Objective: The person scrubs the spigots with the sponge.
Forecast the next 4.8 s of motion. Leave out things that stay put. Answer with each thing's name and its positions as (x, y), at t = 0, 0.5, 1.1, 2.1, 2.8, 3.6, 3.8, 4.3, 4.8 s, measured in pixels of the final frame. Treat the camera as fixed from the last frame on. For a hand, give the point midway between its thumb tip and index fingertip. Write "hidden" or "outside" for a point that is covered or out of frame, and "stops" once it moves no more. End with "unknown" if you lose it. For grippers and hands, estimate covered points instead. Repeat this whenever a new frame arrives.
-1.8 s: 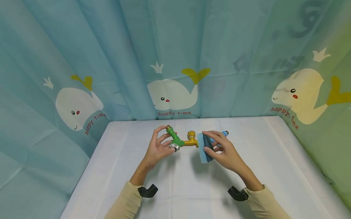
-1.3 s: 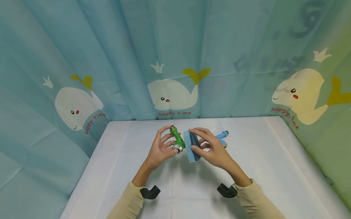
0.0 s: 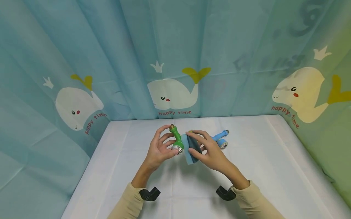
green spigot: (178, 139) (177, 140) (178, 140) (179, 146) (178, 148) (181, 149) stops
left hand: (174, 138) (173, 139) (173, 141) (176, 143) (176, 144) (179, 147) stops

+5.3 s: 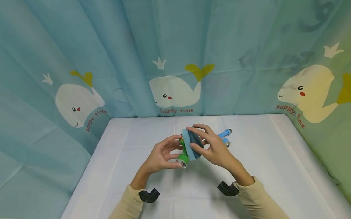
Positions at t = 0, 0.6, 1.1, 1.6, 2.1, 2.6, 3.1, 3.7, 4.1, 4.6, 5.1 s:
green spigot: (184, 152) (184, 149) (182, 144) (182, 142) (179, 141) (179, 143) (180, 145) (182, 143) (184, 143) (187, 145) (186, 150)
blue sponge with dark scouring side: (192, 144) (196, 148) (196, 143) (197, 144) (194, 147) (193, 149) (194, 148) (197, 141) (196, 139) (197, 132) (193, 133)
left hand: (181, 152) (180, 150) (178, 145) (176, 142) (175, 139) (178, 143) (179, 145) (179, 143) (182, 144) (186, 146) (185, 145)
right hand: (189, 137) (189, 141) (191, 139) (192, 139) (188, 145) (188, 149) (187, 150) (190, 142) (192, 136) (196, 127) (194, 129)

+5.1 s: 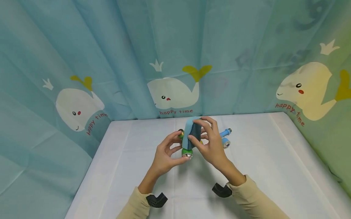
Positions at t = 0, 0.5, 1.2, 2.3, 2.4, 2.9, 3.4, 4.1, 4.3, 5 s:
green spigot: (185, 150) (185, 149) (181, 144) (183, 146) (184, 147) (181, 147) (181, 147) (184, 149) (183, 151) (177, 143)
blue sponge with dark scouring side: (192, 133) (194, 135) (196, 147) (199, 147) (197, 144) (194, 149) (198, 150) (195, 143) (194, 145) (197, 147)
left hand: (184, 146) (184, 147) (179, 144) (181, 146) (182, 146) (178, 146) (177, 147) (180, 149) (180, 151) (176, 141)
right hand: (192, 130) (192, 131) (191, 143) (191, 149) (192, 146) (190, 145) (191, 149) (190, 140) (188, 142) (192, 144)

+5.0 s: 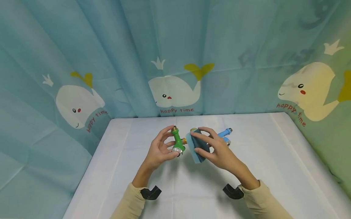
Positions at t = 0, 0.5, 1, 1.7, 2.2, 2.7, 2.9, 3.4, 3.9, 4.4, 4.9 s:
blue sponge with dark scouring side: (197, 147) (196, 151) (201, 148) (205, 148) (205, 148) (204, 148) (204, 148) (204, 149) (200, 149) (196, 150) (195, 152)
right hand: (193, 143) (192, 147) (198, 144) (202, 143) (202, 144) (201, 144) (201, 144) (201, 145) (197, 146) (193, 147) (193, 148)

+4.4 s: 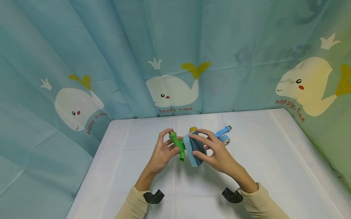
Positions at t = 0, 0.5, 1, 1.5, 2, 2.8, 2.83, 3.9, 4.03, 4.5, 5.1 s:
green spigot: (179, 145) (180, 145) (179, 145) (177, 145) (176, 143) (179, 147) (179, 148) (178, 147) (178, 146) (179, 148) (181, 154)
right hand: (192, 145) (192, 147) (190, 147) (188, 151) (188, 152) (187, 146) (188, 146) (187, 141) (186, 144) stops

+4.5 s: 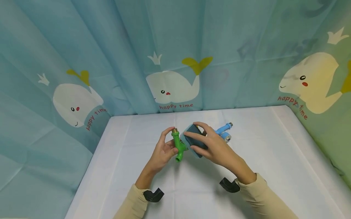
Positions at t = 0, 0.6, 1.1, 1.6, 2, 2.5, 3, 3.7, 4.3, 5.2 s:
green spigot: (179, 145) (182, 151) (181, 153) (181, 150) (180, 145) stops
blue sponge with dark scouring side: (194, 141) (194, 139) (192, 139) (198, 136) (197, 142) (190, 144) (191, 146) (192, 146) (195, 148) (192, 149)

